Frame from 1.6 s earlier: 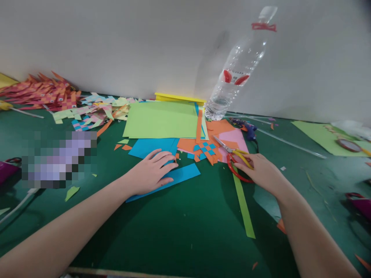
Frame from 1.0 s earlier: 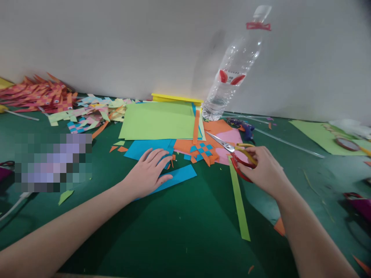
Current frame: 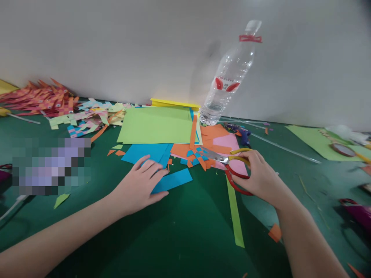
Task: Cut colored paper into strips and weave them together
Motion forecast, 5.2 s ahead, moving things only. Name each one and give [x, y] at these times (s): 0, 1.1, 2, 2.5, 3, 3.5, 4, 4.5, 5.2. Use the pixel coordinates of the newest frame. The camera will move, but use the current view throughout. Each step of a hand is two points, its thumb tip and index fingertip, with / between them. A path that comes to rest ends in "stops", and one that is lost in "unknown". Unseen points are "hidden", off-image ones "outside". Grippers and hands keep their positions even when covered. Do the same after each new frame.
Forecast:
scissors with red and yellow handles: [227, 161] [219, 183] [201, 188] [196, 189] [193, 190] [190, 193] [185, 194] [181, 196] [179, 199]
blue paper strip: [161, 184] [174, 190] [170, 186] [168, 186] [169, 187] [168, 186] stops
blue paper strip: hidden [180, 184] hidden hidden hidden hidden hidden [161, 189] [161, 189]
left hand: [168, 190]/[167, 174] [167, 184]/[167, 186] [165, 178]/[174, 182] [165, 180]/[176, 179] stops
right hand: [230, 172]/[233, 158] [231, 192]/[220, 175] [212, 197]/[204, 180] [204, 197]/[199, 179] [201, 197]/[195, 179] [197, 201]/[191, 183] [193, 203]/[188, 184] [190, 205]/[186, 186] [187, 208]/[181, 190]

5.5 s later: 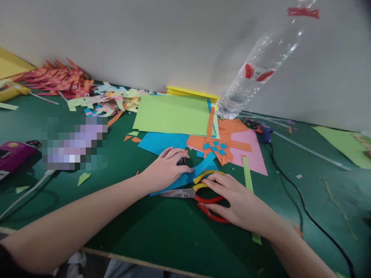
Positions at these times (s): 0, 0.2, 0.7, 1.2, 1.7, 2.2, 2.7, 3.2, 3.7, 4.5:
scissors with red and yellow handles: [195, 194] [195, 193] [192, 195] [188, 197] [207, 205] [239, 155] [237, 155] [241, 152] [241, 155] [241, 155]
blue paper strip: [184, 178] [184, 178] [183, 179] [182, 177] [178, 161] [195, 171] [196, 171] [197, 169] [188, 178] [191, 177]
left hand: [183, 171]/[191, 171] [183, 171]/[192, 171] [183, 171]/[191, 171] [184, 172]/[190, 172] [180, 164]/[190, 162] [187, 190]/[190, 172] [182, 178]/[192, 177] [186, 206]/[199, 175] [186, 206]/[189, 177] [186, 176]/[187, 170]
right hand: [207, 204]/[198, 185] [206, 204]/[198, 185] [204, 207]/[198, 186] [200, 208]/[194, 188] [218, 209]/[208, 190] [242, 162]/[246, 154] [243, 163]/[245, 154] [228, 166]/[223, 156] [193, 179]/[190, 175] [193, 184]/[190, 176]

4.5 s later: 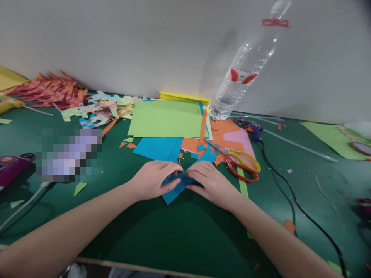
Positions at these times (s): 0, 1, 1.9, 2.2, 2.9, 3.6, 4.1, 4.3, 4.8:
blue paper strip: [185, 179] [184, 180] [176, 172] [171, 174] [169, 159] [167, 158] [167, 159] [168, 158] [168, 168]
left hand: [179, 179]/[180, 173] [178, 181]/[181, 174] [184, 182]/[190, 170] [187, 192]/[195, 171] [179, 168]/[177, 153] [175, 165]/[172, 153] [175, 164]/[166, 159] [176, 167]/[171, 149] [185, 180]/[185, 164]
right hand: [187, 186]/[184, 178] [186, 186]/[183, 169] [195, 174]/[189, 172] [192, 176]/[188, 173] [192, 178]/[196, 173] [195, 176]/[195, 176] [200, 173]/[198, 175] [201, 174]/[200, 175] [195, 181]/[193, 183]

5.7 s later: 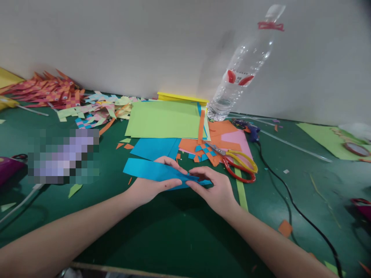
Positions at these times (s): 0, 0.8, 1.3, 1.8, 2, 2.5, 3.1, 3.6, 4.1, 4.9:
blue paper strip: [164, 172] [168, 170] [161, 165] [164, 160] [162, 161] [156, 164] [153, 167] stops
left hand: [182, 180]/[177, 169] [184, 184]/[181, 163] [180, 173]/[176, 161] [180, 176]/[176, 154] [181, 177]/[179, 164] [179, 172]/[175, 168] [184, 184]/[181, 183] [184, 183]/[180, 183] [183, 183]/[179, 182] [183, 182]/[176, 185]
right hand: [186, 181]/[189, 175] [189, 182]/[192, 186] [188, 182]/[192, 189] [192, 179]/[195, 185] [190, 182]/[194, 188] [191, 182]/[195, 189] [185, 186]/[190, 194] [186, 185]/[188, 194] [185, 186]/[187, 192] [186, 185]/[188, 197]

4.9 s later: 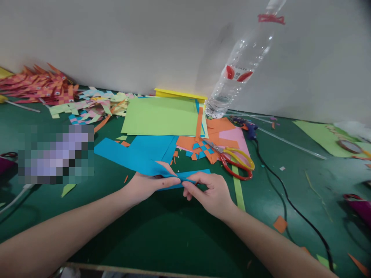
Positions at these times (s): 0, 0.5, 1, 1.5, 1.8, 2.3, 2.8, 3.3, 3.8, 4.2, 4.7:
blue paper strip: [149, 165] [149, 165] [168, 163] [185, 156] [195, 163] [225, 171] [231, 180] [231, 181] [234, 185] [237, 188] [239, 193]
left hand: [179, 179]/[172, 183] [180, 177]/[171, 177] [169, 159]/[161, 153] [159, 149]/[152, 142] [167, 157]/[159, 155] [181, 179]/[178, 174] [182, 181]/[180, 183] [183, 181]/[178, 185] stops
right hand: [183, 182]/[185, 195] [184, 183]/[187, 197] [194, 172]/[199, 182] [218, 158]/[222, 167] [203, 166]/[203, 160] [190, 173]/[195, 181] [184, 180]/[187, 182] [184, 179]/[187, 183] [185, 181]/[185, 183] stops

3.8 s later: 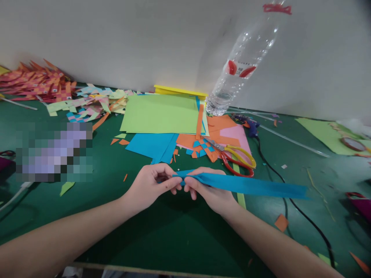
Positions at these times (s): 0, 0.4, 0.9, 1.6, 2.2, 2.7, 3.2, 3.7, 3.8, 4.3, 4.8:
blue paper strip: [236, 184] [238, 187] [241, 192] [238, 188] [221, 170] [219, 168] [220, 168] [224, 175] [220, 172] [213, 165] [210, 161]
left hand: [184, 180]/[176, 185] [182, 181]/[176, 184] [183, 182]/[177, 184] [181, 179]/[176, 182] [177, 176]/[172, 180] [178, 177]/[172, 181] [179, 180]/[172, 183] [184, 188]/[180, 194] [184, 186]/[179, 194] [182, 182]/[179, 193] [181, 182]/[178, 194]
right hand: [185, 180]/[185, 182] [186, 179]/[185, 182] [185, 179]/[184, 181] [187, 176]/[186, 184] [191, 170]/[193, 179] [191, 169]/[195, 181] [192, 170]/[197, 183] [182, 183]/[187, 189] [183, 181]/[187, 186] [187, 172]/[193, 183] [195, 165]/[200, 179]

